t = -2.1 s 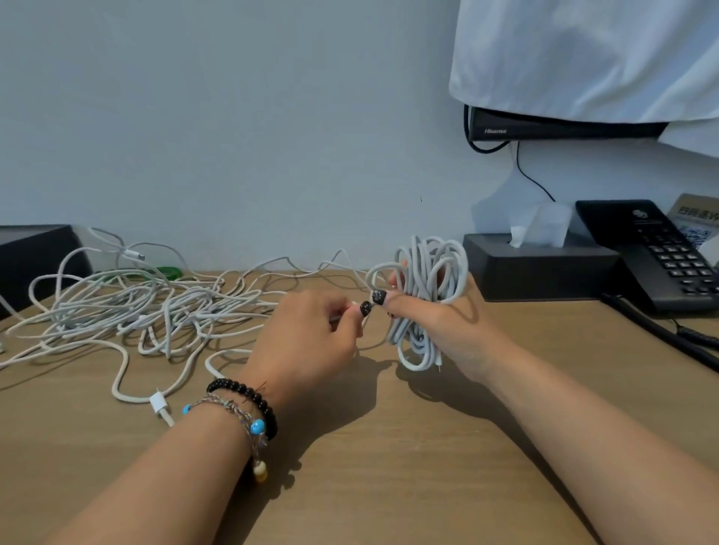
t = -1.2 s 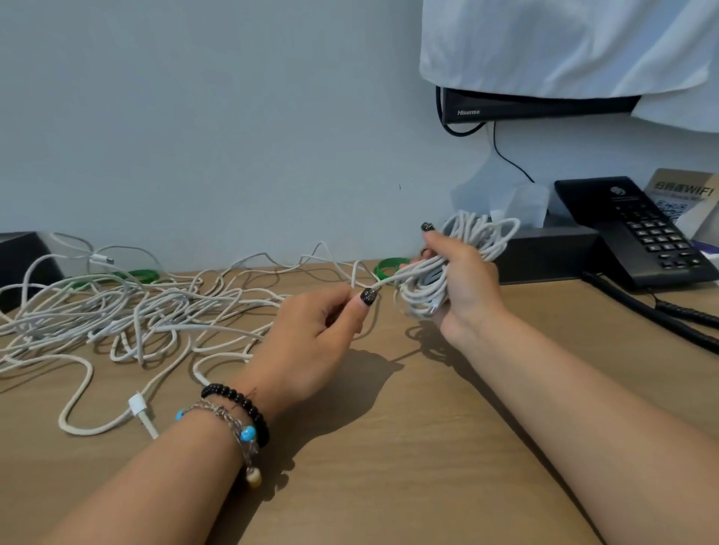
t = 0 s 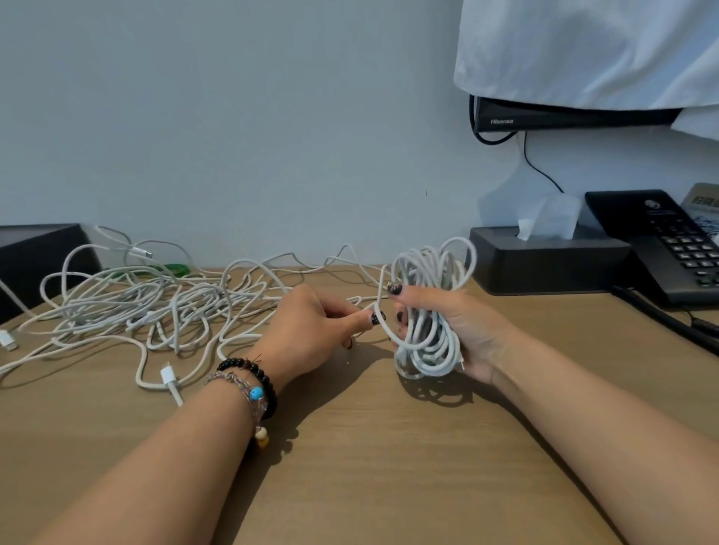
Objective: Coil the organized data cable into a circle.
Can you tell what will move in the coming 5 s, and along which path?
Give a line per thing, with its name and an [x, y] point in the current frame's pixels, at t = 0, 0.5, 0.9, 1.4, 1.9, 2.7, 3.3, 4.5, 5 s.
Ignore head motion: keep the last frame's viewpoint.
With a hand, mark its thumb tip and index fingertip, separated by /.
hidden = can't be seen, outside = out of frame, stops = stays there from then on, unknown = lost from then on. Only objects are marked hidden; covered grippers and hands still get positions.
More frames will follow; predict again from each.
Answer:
white data cable coil: [429, 309] [417, 305] [405, 312] [432, 296] [418, 306] [449, 277] [443, 281] [430, 309] [433, 293]
left hand: [378, 308]/[373, 325] [374, 316]/[363, 330] [364, 294]/[368, 301] [327, 256]/[329, 263] [369, 267]/[379, 271] [370, 280]/[380, 289] [380, 300]/[396, 308] [371, 287]/[370, 291] [369, 278]/[360, 288]
right hand: [394, 299]/[389, 302] [370, 303]/[384, 289] [373, 327]/[381, 315] [397, 299]/[388, 284] [383, 302]/[373, 288] [408, 274]/[400, 249] [411, 270]/[405, 266] [397, 312]/[386, 307] [390, 299]/[402, 279]

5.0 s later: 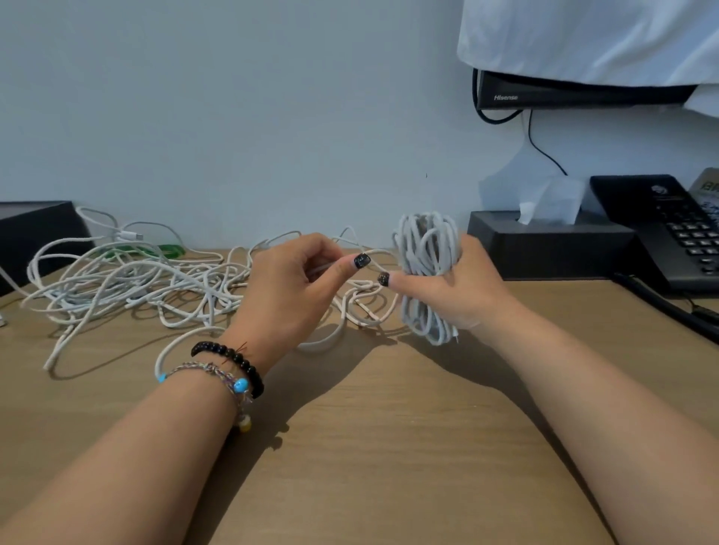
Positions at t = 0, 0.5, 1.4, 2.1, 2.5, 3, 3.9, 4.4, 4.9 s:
white data cable coil: [427, 274] [502, 236] [465, 255] [433, 284] [415, 292] [461, 256] [425, 279] [495, 244] [458, 258]
left hand: [361, 257]/[352, 268] [332, 241]/[332, 265] [373, 280]/[374, 306] [364, 274]/[363, 294] [369, 282]/[371, 291] [324, 243]/[324, 256] [338, 241]/[338, 254] [331, 249]/[339, 261] [361, 259]/[354, 249]
right hand: [383, 279]/[396, 259] [466, 225]/[482, 221] [424, 246]/[431, 246] [394, 280]/[394, 281] [377, 308]/[376, 289] [421, 256]/[430, 238] [390, 272]/[386, 258] [465, 233]/[475, 227] [423, 252]/[433, 238]

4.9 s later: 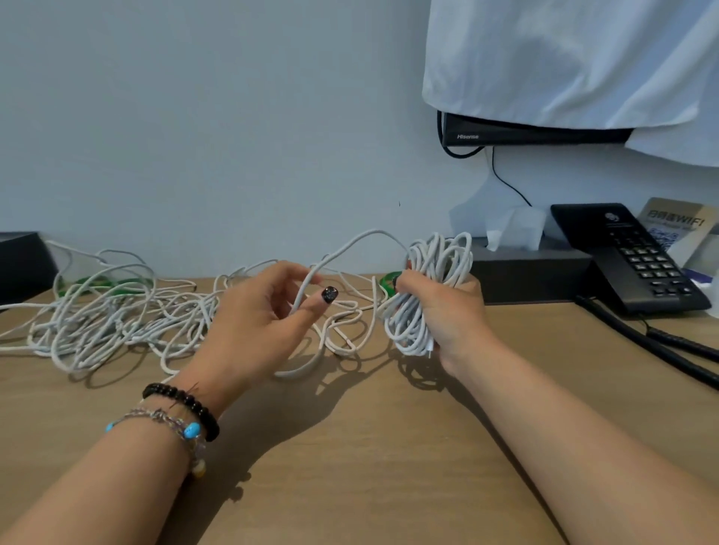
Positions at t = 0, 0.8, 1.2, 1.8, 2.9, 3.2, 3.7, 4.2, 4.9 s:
white data cable coil: [427, 290] [410, 298] [391, 316] [375, 332] [438, 300] [463, 284] [451, 289] [448, 290] [434, 298]
left hand: [332, 294]/[326, 283] [339, 292]/[349, 292] [347, 304]/[336, 303] [348, 306]/[328, 316] [293, 270]/[308, 281] [223, 273]/[231, 268] [316, 286]/[351, 348] [240, 296]/[225, 264] [312, 311]/[343, 297]
right hand: [394, 284]/[404, 269] [374, 291]/[383, 279] [356, 311]/[353, 305] [347, 335]/[338, 330] [405, 286]/[394, 273] [452, 263]/[433, 251] [442, 276]/[423, 259] [438, 279]/[420, 260] [420, 289]/[404, 274]

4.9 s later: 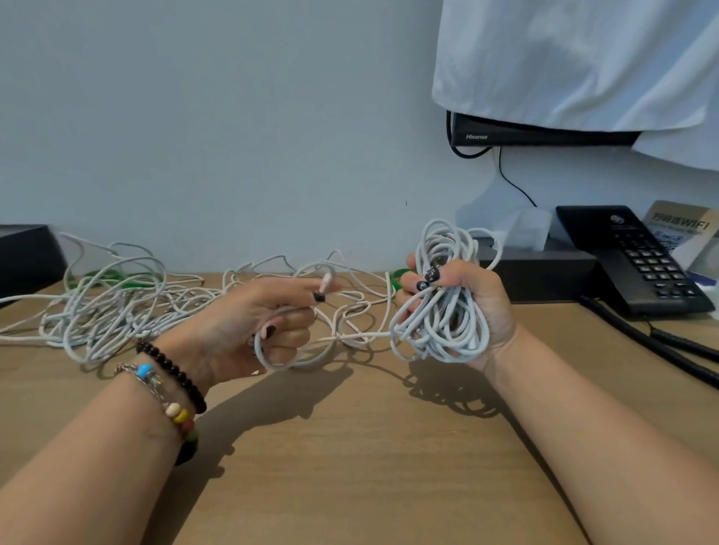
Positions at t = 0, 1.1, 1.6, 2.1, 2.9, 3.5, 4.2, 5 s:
white data cable coil: [445, 294] [456, 261] [412, 300] [404, 301] [368, 300] [287, 279] [305, 307] [338, 334]
left hand: [324, 306]/[354, 293] [329, 277]/[349, 289] [329, 282]/[335, 269] [324, 319]/[356, 280] [395, 378]/[386, 281] [321, 281]/[314, 281] [333, 330]/[324, 324] [352, 367]/[339, 355]
right hand: [433, 285]/[415, 271] [427, 244]/[428, 247] [388, 295]/[378, 289] [369, 300]/[371, 297] [336, 275]/[334, 285] [361, 264]/[341, 290] [369, 264]/[368, 242] [405, 241]/[391, 261]

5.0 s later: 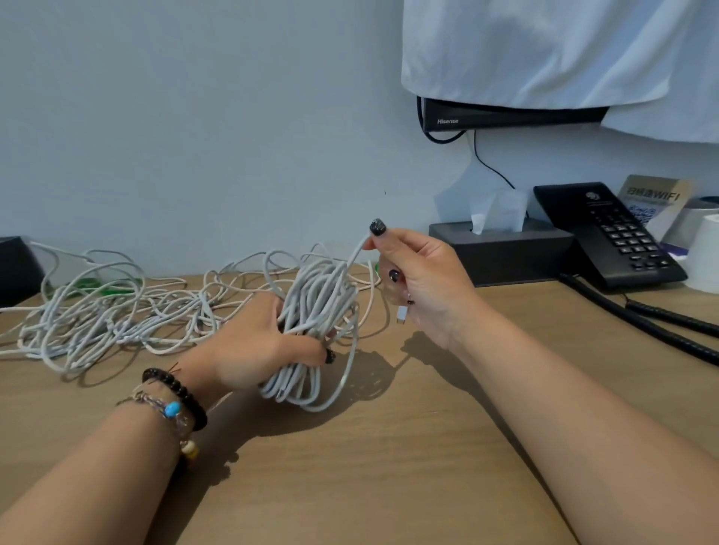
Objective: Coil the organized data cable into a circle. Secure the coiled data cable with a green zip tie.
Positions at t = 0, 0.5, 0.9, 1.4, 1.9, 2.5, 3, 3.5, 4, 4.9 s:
white data cable coil: [315, 326] [326, 334] [332, 342] [348, 354] [291, 292] [279, 293] [243, 289] [273, 289] [281, 292] [278, 298]
green zip tie: [374, 271] [374, 271] [374, 271] [374, 271] [374, 271] [374, 271] [374, 271] [367, 252] [370, 264] [251, 295]
left hand: [331, 357]/[318, 346] [353, 369]/[328, 359] [360, 388]/[341, 365] [360, 395]/[348, 374] [336, 294]/[329, 284] [322, 292]/[323, 282] [284, 265]/[281, 274] [313, 283]/[309, 286] [319, 288]/[313, 285] [294, 258]/[345, 284]
right hand: [375, 229]/[363, 250] [381, 215]/[359, 231] [364, 228]/[358, 246] [352, 246]/[353, 259] [349, 269]/[334, 256] [325, 310]/[315, 293] [395, 271]/[387, 261] [400, 267]/[400, 271] [405, 275]/[404, 287] [338, 301]/[323, 294]

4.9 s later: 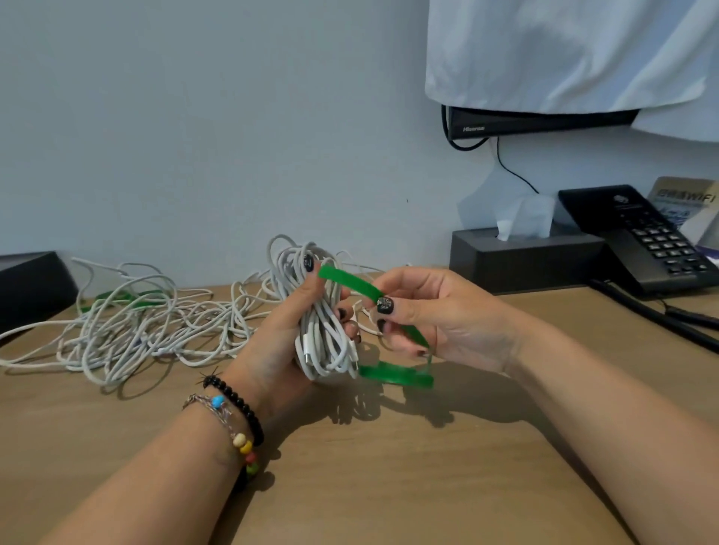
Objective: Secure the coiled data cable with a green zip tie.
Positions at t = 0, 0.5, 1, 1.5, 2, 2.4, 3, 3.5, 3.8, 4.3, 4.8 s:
white data cable coil: [317, 310] [341, 321] [343, 316] [346, 308] [320, 291] [323, 297] [339, 303] [313, 289] [336, 285] [342, 287] [358, 281]
green zip tie: [402, 329] [397, 342] [391, 332] [413, 321] [387, 316] [376, 327] [369, 310] [334, 283] [416, 299] hidden hidden
left hand: [336, 271]/[379, 294] [320, 264]/[399, 302] [315, 266]/[399, 290] [363, 284]/[392, 304] [334, 262]/[365, 292] [327, 255]/[378, 292] [348, 280]/[388, 316] [331, 258]/[355, 285] [355, 274]/[368, 283] [373, 289]/[395, 302] [395, 290]/[409, 302]
right hand: [378, 313]/[364, 307] [367, 318]/[348, 315] [351, 314]/[361, 312] [364, 296]/[369, 304] [378, 289]/[374, 291] [375, 308]/[370, 309] [379, 299]/[377, 293] [348, 321]/[330, 285] [325, 357]/[341, 291] [347, 332]/[356, 281] [359, 313]/[366, 284]

